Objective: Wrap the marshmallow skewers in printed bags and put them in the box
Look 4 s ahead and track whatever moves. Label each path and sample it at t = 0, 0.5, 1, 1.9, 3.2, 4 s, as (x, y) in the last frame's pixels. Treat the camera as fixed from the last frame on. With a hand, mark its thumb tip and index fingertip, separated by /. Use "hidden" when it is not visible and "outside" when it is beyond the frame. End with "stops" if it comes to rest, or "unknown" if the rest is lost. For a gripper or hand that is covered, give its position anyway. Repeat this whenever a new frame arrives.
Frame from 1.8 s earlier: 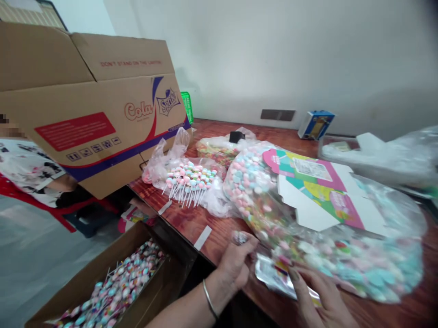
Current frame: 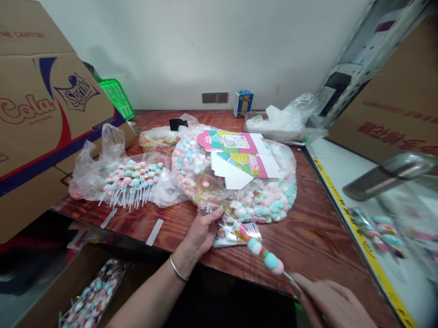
pastel marshmallow skewer: hidden (241, 248) (243, 248) (246, 245) (248, 234) (244, 228)
clear printed bag: (224, 219) (222, 218) (225, 219) (245, 242) (248, 234) (244, 228)
left hand: (223, 209)/(219, 207) (230, 207)/(229, 210) (235, 210)/(232, 216) (256, 227)/(253, 232) (257, 242)/(266, 241) (260, 248)/(260, 245)

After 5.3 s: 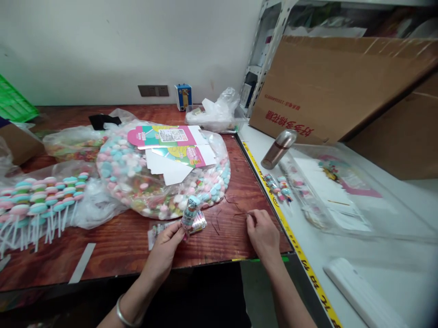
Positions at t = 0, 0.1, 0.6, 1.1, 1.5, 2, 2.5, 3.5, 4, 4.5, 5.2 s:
pastel marshmallow skewer: (191, 212) (190, 212) (192, 213) (199, 219) (198, 218) (191, 210) (188, 215) (194, 229) (170, 248) outside hidden
clear printed bag: (191, 211) (190, 211) (193, 212) (199, 219) (198, 218) (192, 208) (188, 215) (196, 226) (171, 245) outside hidden
gold twist tie: (241, 214) (242, 213) (213, 226) (187, 235) (184, 231) (186, 228) (184, 230) (187, 251) (167, 276) hidden hidden
clear printed bag: hidden hidden hidden hidden hidden hidden hidden hidden hidden (173, 232) (187, 224)
left hand: (187, 226)/(188, 236) (187, 226)/(190, 231) (184, 226)/(185, 227) (180, 228)/(188, 227) (179, 232)/(186, 224) (185, 227)/(189, 225) (183, 228)/(194, 223) (159, 229)/(199, 232) (172, 235)/(191, 233) outside (187, 239)/(188, 219)
right hand: (250, 215)/(247, 214) (252, 216)/(249, 214) (218, 224)/(219, 227) (197, 236)/(197, 238) (188, 235)/(188, 240) (190, 230)/(190, 228) (188, 233)/(187, 236) (190, 254)/(187, 256) (173, 275)/(170, 281) (189, 227)/(190, 221) (190, 229)/(189, 227)

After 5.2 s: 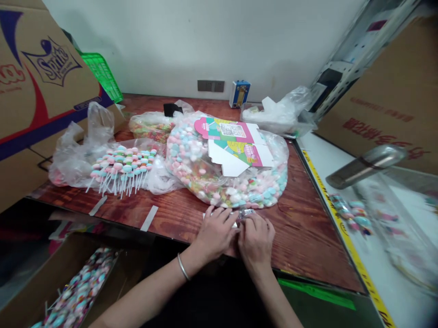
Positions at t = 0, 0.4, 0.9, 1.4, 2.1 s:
clear printed bag: (240, 217) (244, 219) (285, 212) (263, 226) (240, 221)
left hand: (239, 231)/(242, 213) (233, 230)/(232, 206) (261, 256)/(259, 234) (259, 222)/(256, 223) (238, 210)/(233, 219)
right hand: (242, 223)/(240, 220) (263, 218)/(264, 219) (300, 231)/(302, 228) (276, 239)/(279, 229) (276, 245)/(278, 235)

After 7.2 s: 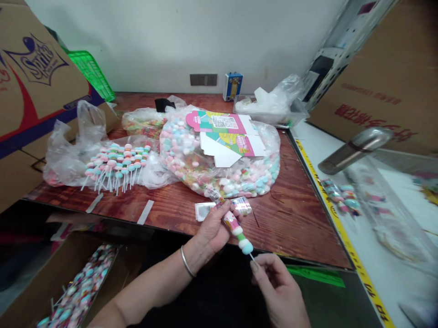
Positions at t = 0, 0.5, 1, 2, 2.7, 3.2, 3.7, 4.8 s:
pastel marshmallow skewer: (237, 232) (236, 224) (227, 212) (239, 207) (242, 202) (253, 209) (249, 201) (249, 219)
clear printed bag: (228, 215) (229, 212) (227, 212) (239, 207) (242, 202) (253, 209) (250, 200) (249, 219)
gold twist tie: (256, 219) (256, 219) (256, 219) (256, 219) (261, 218) (239, 219) (238, 216) (253, 231)
left hand: (230, 199)/(231, 203) (237, 204)/(240, 211) (233, 200)/(234, 206) (251, 221)/(256, 218) (229, 210)/(234, 217) (234, 216)/(241, 207) (243, 211)/(240, 215) (243, 215)/(256, 233)
right hand: (252, 261)/(254, 268) (248, 241)/(244, 254) (245, 241)/(241, 241) (252, 232)/(246, 230) (267, 217)/(263, 223) (241, 218)/(238, 225) (243, 216)/(242, 216) (254, 233)/(252, 234)

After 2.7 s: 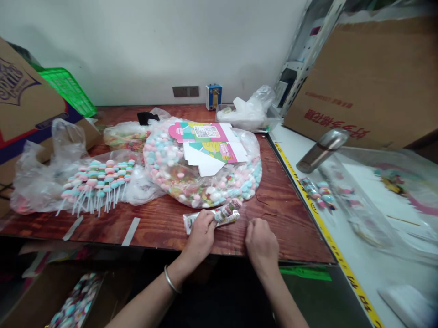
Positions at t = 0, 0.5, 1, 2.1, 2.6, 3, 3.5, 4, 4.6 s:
pastel marshmallow skewer: (228, 210) (239, 217) (234, 209) (233, 228) (162, 249) hidden hidden hidden hidden
clear printed bag: (228, 210) (239, 217) (235, 207) (233, 228) (162, 249) hidden hidden hidden hidden
gold twist tie: (248, 224) (225, 228) (225, 226) (238, 240) hidden hidden hidden hidden hidden
clear printed bag: hidden hidden hidden hidden (211, 220) (211, 220) (219, 218) (266, 206) (242, 222)
left hand: (216, 220)/(221, 227) (221, 226)/(228, 216) (229, 220)/(227, 225) (225, 226)/(241, 242) (179, 254)/(174, 257) unknown
right hand: (253, 223)/(251, 228) (227, 228)/(226, 234) (229, 225)/(230, 224) (239, 242)/(237, 243) (222, 239)/(219, 241) (224, 218)/(224, 213) (226, 218)/(224, 217) (278, 213)/(277, 209) (256, 229)/(255, 225)

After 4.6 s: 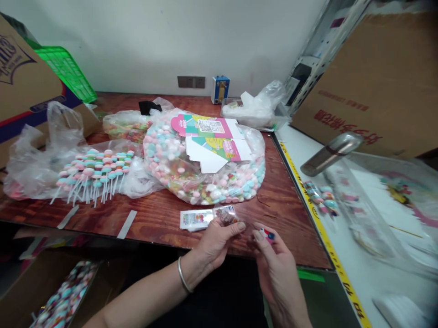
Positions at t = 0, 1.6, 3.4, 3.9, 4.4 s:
clear printed bag: (243, 223) (133, 205) (202, 208) (207, 209) (207, 213)
left hand: (245, 222)/(243, 217) (130, 199)/(132, 206) (200, 195)/(195, 199) (203, 197)/(198, 199) (207, 196)/(206, 199)

